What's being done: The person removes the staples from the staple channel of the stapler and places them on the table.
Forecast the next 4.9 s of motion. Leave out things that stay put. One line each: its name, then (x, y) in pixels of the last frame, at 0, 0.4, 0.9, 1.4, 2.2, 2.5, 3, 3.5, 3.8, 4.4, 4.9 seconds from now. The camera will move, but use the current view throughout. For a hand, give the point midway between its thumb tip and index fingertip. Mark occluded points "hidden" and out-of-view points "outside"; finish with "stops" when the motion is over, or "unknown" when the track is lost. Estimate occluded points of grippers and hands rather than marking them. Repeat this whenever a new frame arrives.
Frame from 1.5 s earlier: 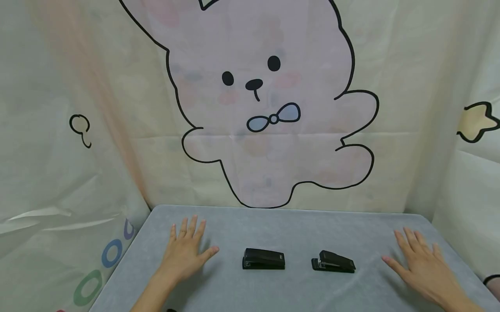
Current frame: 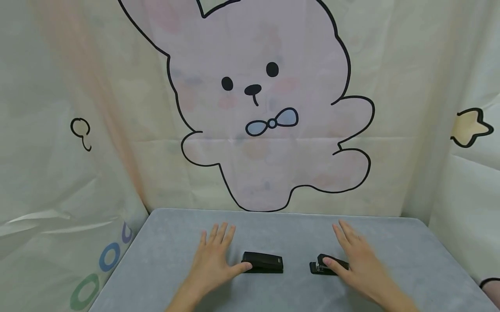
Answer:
large black stapler: (263, 263) (263, 263) (263, 263) (263, 263) (262, 262) (262, 262) (266, 269) (274, 284) (276, 288) (272, 287) (268, 286)
left hand: (245, 245) (251, 250) (256, 256) (253, 255) (253, 261) (253, 262) (257, 270) (264, 287) (266, 291) (256, 291) (258, 295)
right hand: (332, 243) (313, 245) (294, 250) (283, 259) (282, 266) (281, 267) (287, 275) (297, 289) (299, 293) (275, 287) (264, 289)

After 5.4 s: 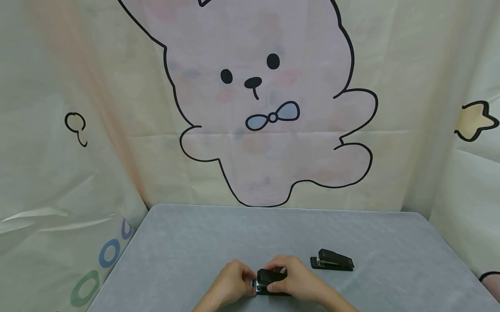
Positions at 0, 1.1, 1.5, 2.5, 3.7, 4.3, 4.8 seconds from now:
large black stapler: (270, 283) (280, 285) (283, 285) (295, 285) stops
right hand: (267, 282) (286, 274) (296, 273) (327, 278) (337, 289) (341, 277) (330, 266)

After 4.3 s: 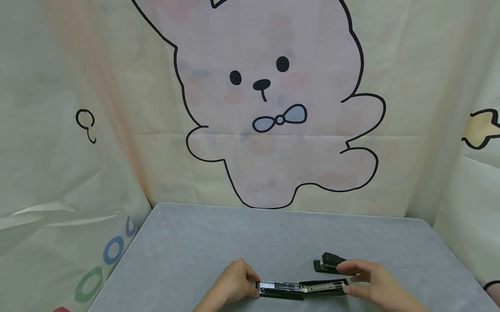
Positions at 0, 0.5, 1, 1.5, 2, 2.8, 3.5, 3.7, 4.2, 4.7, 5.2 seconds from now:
large black stapler: (302, 289) (302, 289) (293, 290) (283, 290) (272, 290) (268, 291) (265, 292) (263, 291) (264, 292) (271, 291) (289, 290)
silver strip of staples: (268, 285) (268, 285) (268, 285) (268, 285) (268, 285) (268, 285) (266, 284) (265, 285) (266, 284) (271, 282) (294, 278)
right hand: (346, 280) (335, 269) (308, 278) (287, 290) (281, 295) (276, 291) (273, 288) (271, 287) (272, 288) (279, 285) (303, 282)

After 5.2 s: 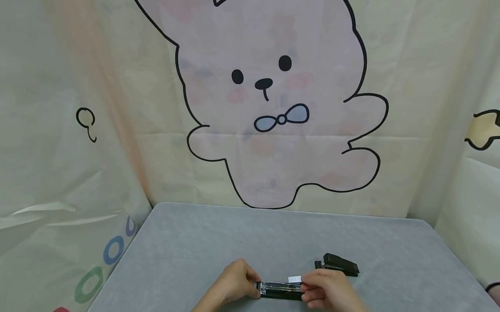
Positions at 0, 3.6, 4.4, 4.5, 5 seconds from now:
large black stapler: (291, 291) (303, 290) stops
silver strip of staples: (295, 279) (395, 296) stops

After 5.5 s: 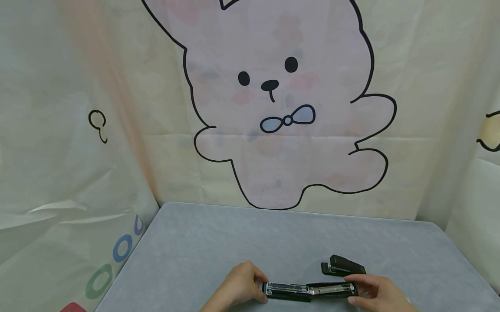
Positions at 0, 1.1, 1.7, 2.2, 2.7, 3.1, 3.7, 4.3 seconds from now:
large black stapler: (309, 291) (308, 288) (296, 276) (272, 264) (249, 256) (238, 253) (231, 254) (232, 253)
left hand: (270, 297) (268, 297) (257, 283) (239, 269) (218, 259) (207, 257) (201, 255) (199, 255)
right hand: (353, 291) (351, 287) (336, 277) (307, 266) (281, 258) (267, 257) (259, 258) (262, 255)

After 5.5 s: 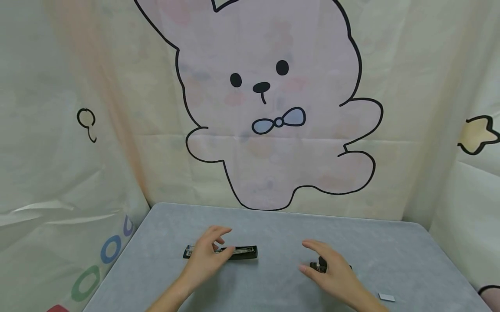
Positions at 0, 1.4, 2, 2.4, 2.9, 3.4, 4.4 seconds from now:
small black stapler: (320, 264) (320, 264) (320, 264) (333, 264) (334, 263) (333, 267) (326, 279)
left hand: (238, 239) (306, 252) (322, 258) (328, 263) (330, 267) (328, 268) (311, 277)
right hand: (303, 255) (354, 263) (352, 267) (351, 272) (350, 272) (349, 275) (335, 286)

